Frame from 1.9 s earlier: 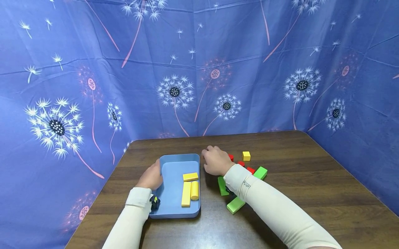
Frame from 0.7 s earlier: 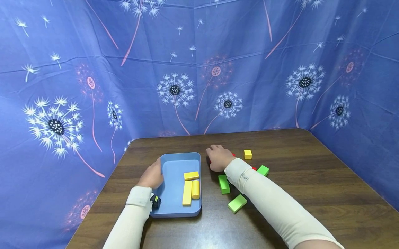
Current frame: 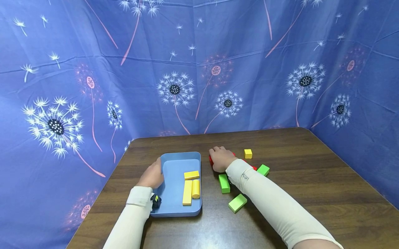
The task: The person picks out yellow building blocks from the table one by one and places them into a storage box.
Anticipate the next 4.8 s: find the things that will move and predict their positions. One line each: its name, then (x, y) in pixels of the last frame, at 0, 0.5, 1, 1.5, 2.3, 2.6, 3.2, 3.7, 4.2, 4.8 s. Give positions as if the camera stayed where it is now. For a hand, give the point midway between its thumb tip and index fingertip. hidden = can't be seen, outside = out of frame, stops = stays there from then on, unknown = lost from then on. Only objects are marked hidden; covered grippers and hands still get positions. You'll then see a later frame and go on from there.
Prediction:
yellow cylinder block: hidden hidden hidden hidden hidden hidden hidden (198, 156) (191, 159) (182, 170)
right hand: (216, 159) (217, 162) (218, 166) (218, 168) (217, 164) (214, 161) (208, 155) (203, 158) (195, 163) (186, 175)

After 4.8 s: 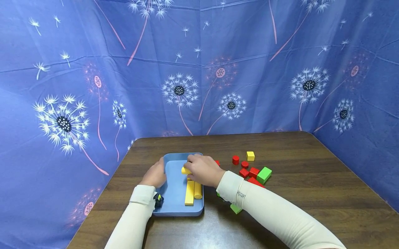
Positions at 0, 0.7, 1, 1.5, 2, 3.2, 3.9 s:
yellow cylinder block: (185, 170) (179, 188) (179, 191) stops
right hand: (190, 175) (183, 190) (181, 192) (181, 194) (182, 195) (183, 195) (185, 193)

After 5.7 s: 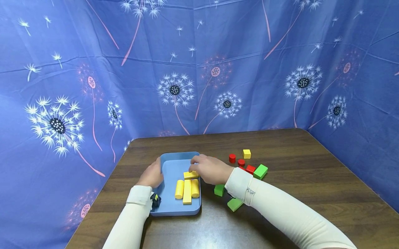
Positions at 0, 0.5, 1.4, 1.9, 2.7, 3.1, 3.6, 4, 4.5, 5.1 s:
right hand: (197, 174) (214, 165) (232, 157) (240, 155) (246, 157) (248, 160) (249, 157) (244, 153) (231, 152) (215, 160)

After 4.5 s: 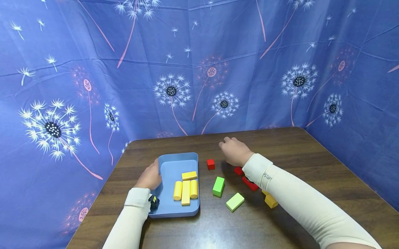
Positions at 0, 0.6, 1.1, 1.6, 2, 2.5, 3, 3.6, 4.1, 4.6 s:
yellow cube block: hidden hidden (197, 173) (192, 187) (190, 197) (184, 193) (181, 197) (189, 199) (191, 199) (192, 200)
long flat yellow block: (186, 193) (186, 193) (186, 193) (186, 193) (186, 193) (182, 198) (174, 198) (178, 192) stops
right hand: (229, 152) (212, 161) (201, 175) (193, 189) (192, 202) (185, 198) (181, 201) (189, 203) (191, 201) (195, 194)

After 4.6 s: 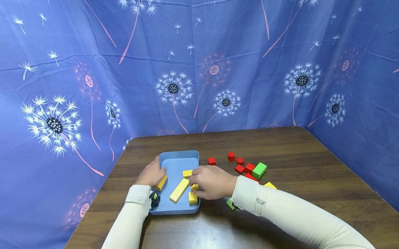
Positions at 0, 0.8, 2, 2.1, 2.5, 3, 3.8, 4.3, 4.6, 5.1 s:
small yellow block: (269, 185) (269, 185) (269, 185) (269, 185) (269, 185) (269, 189) (265, 192) (260, 191) (253, 189) (228, 189)
right hand: (196, 192) (221, 181) (262, 186) (266, 186) (270, 194) (271, 197) (270, 196) (264, 194) (258, 193) (232, 193)

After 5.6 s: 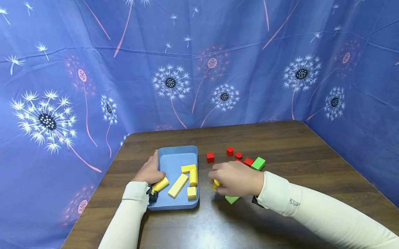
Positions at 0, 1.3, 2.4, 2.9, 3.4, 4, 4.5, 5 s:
small yellow block: (216, 185) (193, 191) (189, 195) stops
right hand: (219, 188) (194, 198) (190, 200) stops

